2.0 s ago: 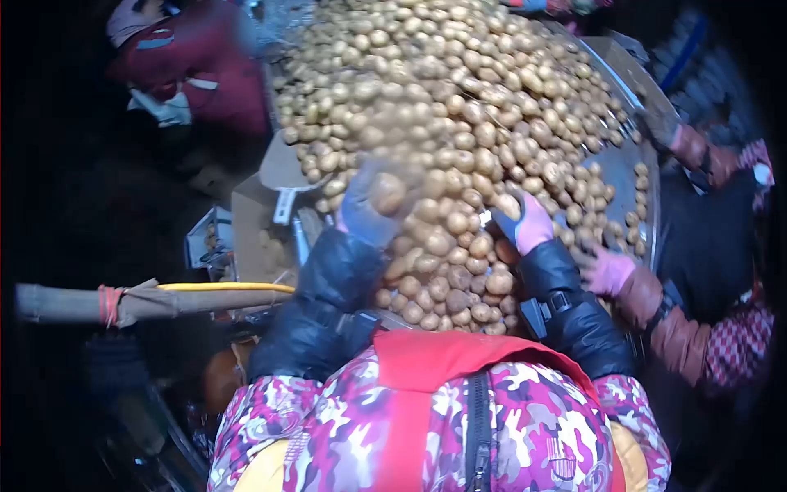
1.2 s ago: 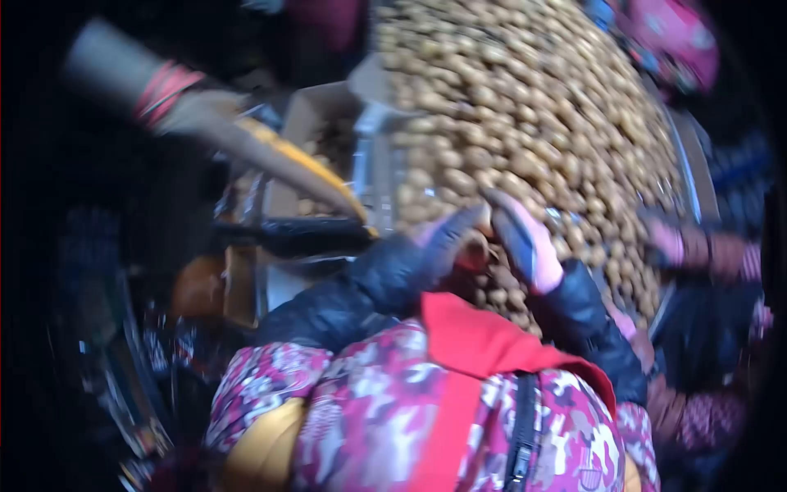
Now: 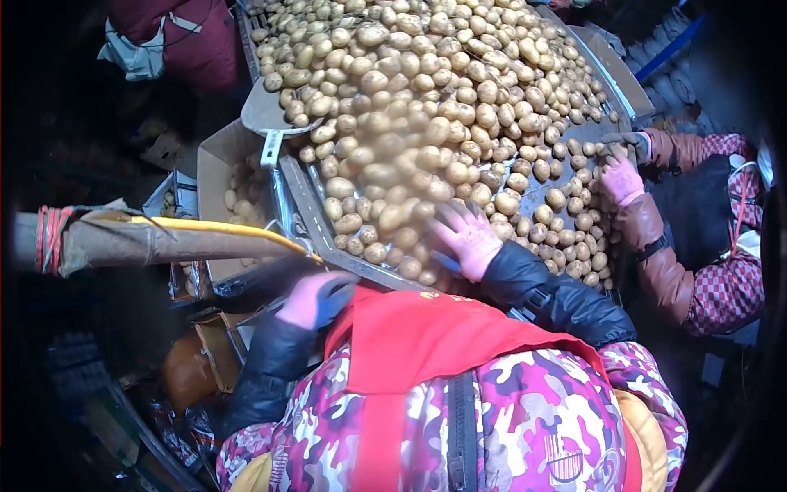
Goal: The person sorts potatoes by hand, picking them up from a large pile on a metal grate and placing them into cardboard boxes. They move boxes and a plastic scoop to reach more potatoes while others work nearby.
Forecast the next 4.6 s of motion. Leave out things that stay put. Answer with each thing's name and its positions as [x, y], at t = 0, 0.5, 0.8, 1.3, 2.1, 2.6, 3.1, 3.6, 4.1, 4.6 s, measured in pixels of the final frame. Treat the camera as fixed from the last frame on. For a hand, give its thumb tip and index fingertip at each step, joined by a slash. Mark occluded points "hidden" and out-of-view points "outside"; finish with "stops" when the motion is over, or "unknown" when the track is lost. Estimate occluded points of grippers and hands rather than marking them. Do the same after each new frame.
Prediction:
oblong yellow potato: hidden hidden hidden [490, 195] [394, 249] [322, 282] hidden hidden hidden hidden
blemished oval potato: hidden hidden hidden hidden [472, 222] [326, 313] hidden hidden hidden hidden
left hand: [350, 291]/[351, 281] [409, 155]/[396, 128] [412, 158]/[394, 148] [355, 165]/[365, 164] [403, 224]/[413, 215] [303, 274]/[337, 264] [303, 271]/[308, 273] [371, 149]/[353, 125] [342, 233]/[363, 224] [177, 257]/[170, 247]
right hand: [437, 256]/[431, 221] [512, 178]/[519, 153] [454, 183]/[455, 153] [485, 198]/[472, 185] [467, 185]/[456, 200] [423, 272]/[403, 244] [475, 226]/[466, 198] [512, 211]/[520, 184] [514, 212]/[522, 186] [514, 212]/[525, 188]

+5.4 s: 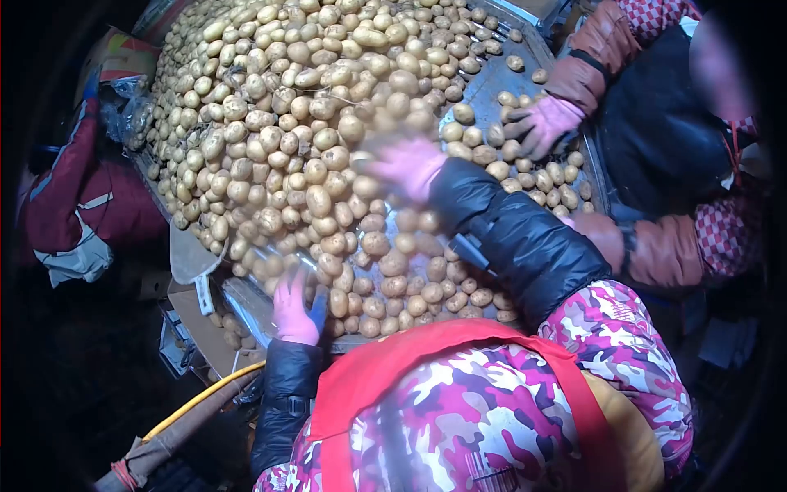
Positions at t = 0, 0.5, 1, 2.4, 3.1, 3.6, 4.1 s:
left hand: [321, 293]/[305, 266] [327, 281]/[312, 261] [329, 280]/[312, 258] [354, 298]/[347, 277] [358, 317]/[375, 298] [326, 292]/[367, 283] [329, 293]/[360, 275]
right hand: [392, 174]/[361, 164] [462, 113]/[465, 80] [409, 308]/[382, 289] [435, 198]/[433, 186] [394, 239]/[397, 232] [380, 277]/[368, 249] [358, 259]/[334, 237]

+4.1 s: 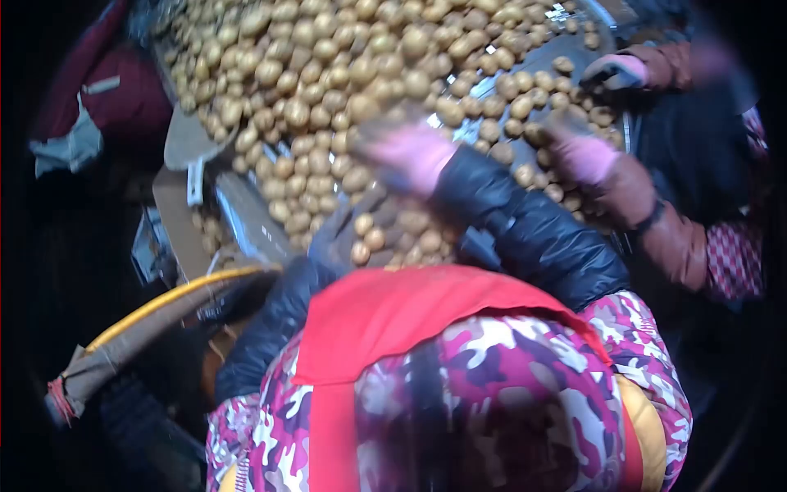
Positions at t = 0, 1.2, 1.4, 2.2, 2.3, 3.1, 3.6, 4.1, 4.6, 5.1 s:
handful of small potatoes: hidden hidden hidden hidden hidden hidden hidden hidden [346, 279] [367, 245]
left hand: [344, 204]/[380, 195] [294, 226]/[301, 214] [286, 197]/[278, 180] [290, 212]/[286, 186] [294, 214]/[292, 184] [351, 222]/[363, 192] [324, 217]/[321, 183] [365, 269]/[372, 251] [335, 236]/[365, 234] [351, 221]/[382, 219]
right hand: [384, 176]/[365, 146] [371, 184]/[363, 155] [431, 153]/[427, 124] [434, 245]/[423, 215] [451, 211]/[451, 178] [440, 236]/[427, 203] [455, 262]/[456, 226] [383, 165]/[379, 158] [394, 209]/[381, 186] [470, 181]/[480, 154]

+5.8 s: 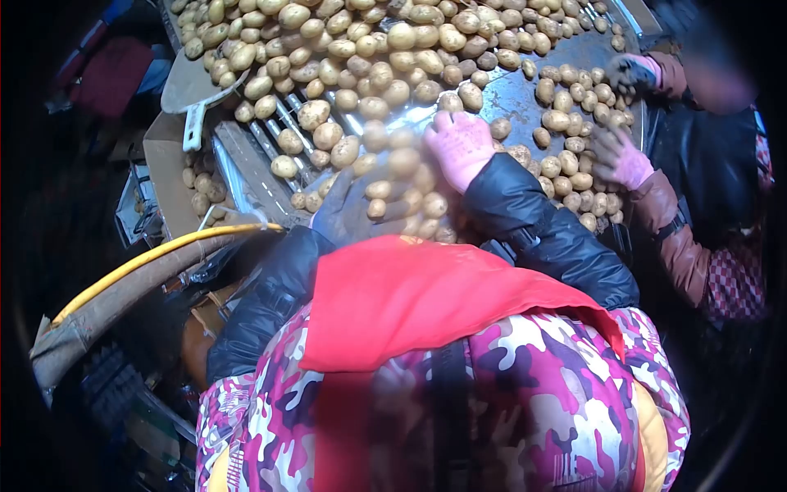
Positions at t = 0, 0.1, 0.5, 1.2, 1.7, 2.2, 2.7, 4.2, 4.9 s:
handful of small potatoes: [378, 199] [377, 199] [374, 207] [362, 219] [362, 220] [367, 212] hidden [385, 205] [343, 246]
left hand: [344, 166]/[395, 167] [340, 166]/[391, 168] [340, 178]/[382, 177] [349, 208]/[367, 186] [350, 223]/[372, 193] [359, 226]/[379, 188] [367, 216]/[381, 184] [329, 178]/[380, 161] [328, 235]/[355, 210]
right hand: [441, 149]/[437, 138] [440, 145]/[437, 138] [414, 172]/[410, 137] [471, 119]/[478, 93] [448, 9]/[447, 1] outside/[486, 0] [651, 195]/[636, 191] [508, 133]/[512, 120] [370, 224]/[352, 184]

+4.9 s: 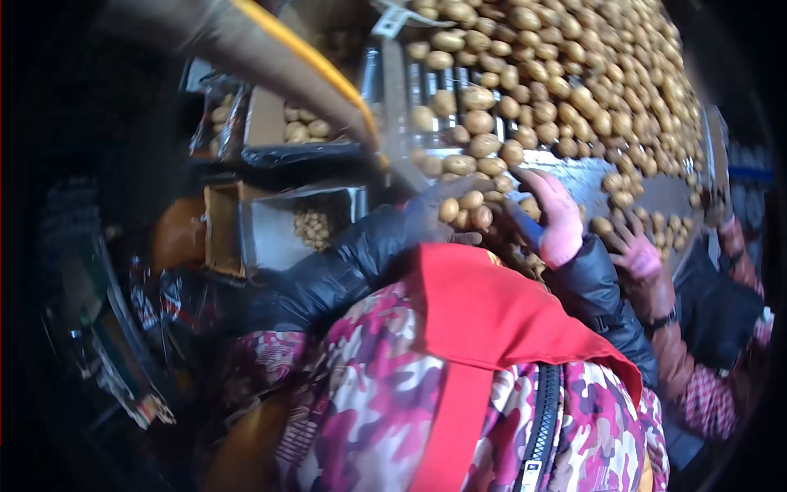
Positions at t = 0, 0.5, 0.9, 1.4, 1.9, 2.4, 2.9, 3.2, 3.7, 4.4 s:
handful of small potatoes: [466, 212] [320, 232] hidden hidden hidden hidden hidden hidden hidden hidden
left hand: [471, 193]/[491, 191] [312, 217]/[327, 215] [423, 217]/[420, 200] [491, 193]/[502, 164] [554, 104]/[553, 67] [562, 191]/[576, 154] [600, 123]/[570, 91] [592, 110]/[583, 99] [577, 111]/[571, 111] [591, 161]/[596, 133]
right hand: [511, 207]/[518, 168] [529, 218]/[536, 188] [606, 208]/[608, 189] [586, 204]/[597, 186] [586, 114]/[609, 90] [594, 132]/[608, 107] [588, 115]/[593, 104] [594, 117]/[595, 108] [584, 123]/[589, 109] [595, 163]/[591, 135]

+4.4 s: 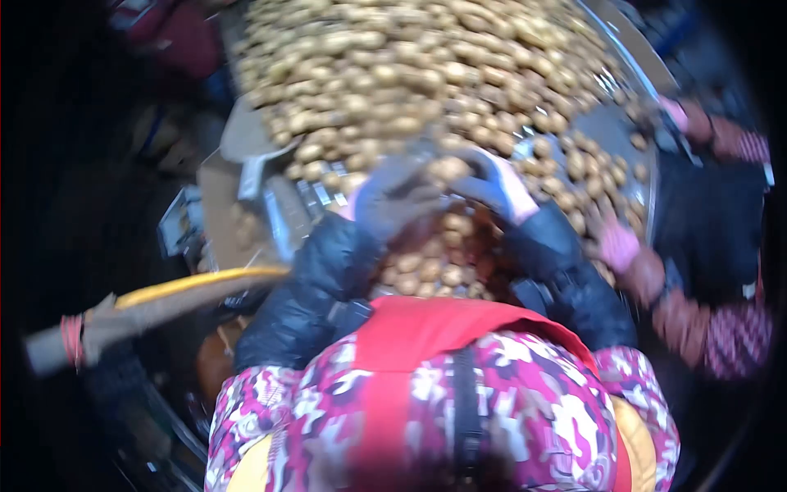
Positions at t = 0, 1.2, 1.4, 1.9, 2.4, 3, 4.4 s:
small pale potato: hidden [435, 220] [402, 250] [377, 270] hidden hidden hidden
left hand: [428, 196]/[430, 158] [329, 298]/[331, 269] [402, 274]/[401, 223] [395, 289]/[386, 247] [300, 337]/[297, 319] [360, 296]/[356, 269] [426, 265]/[438, 239]
right hand: [450, 184]/[446, 151] [448, 206]/[422, 226] [405, 254]/[410, 257] [414, 285]/[408, 264] [424, 272]/[416, 260] [481, 240]/[473, 216] [532, 137]/[530, 122]

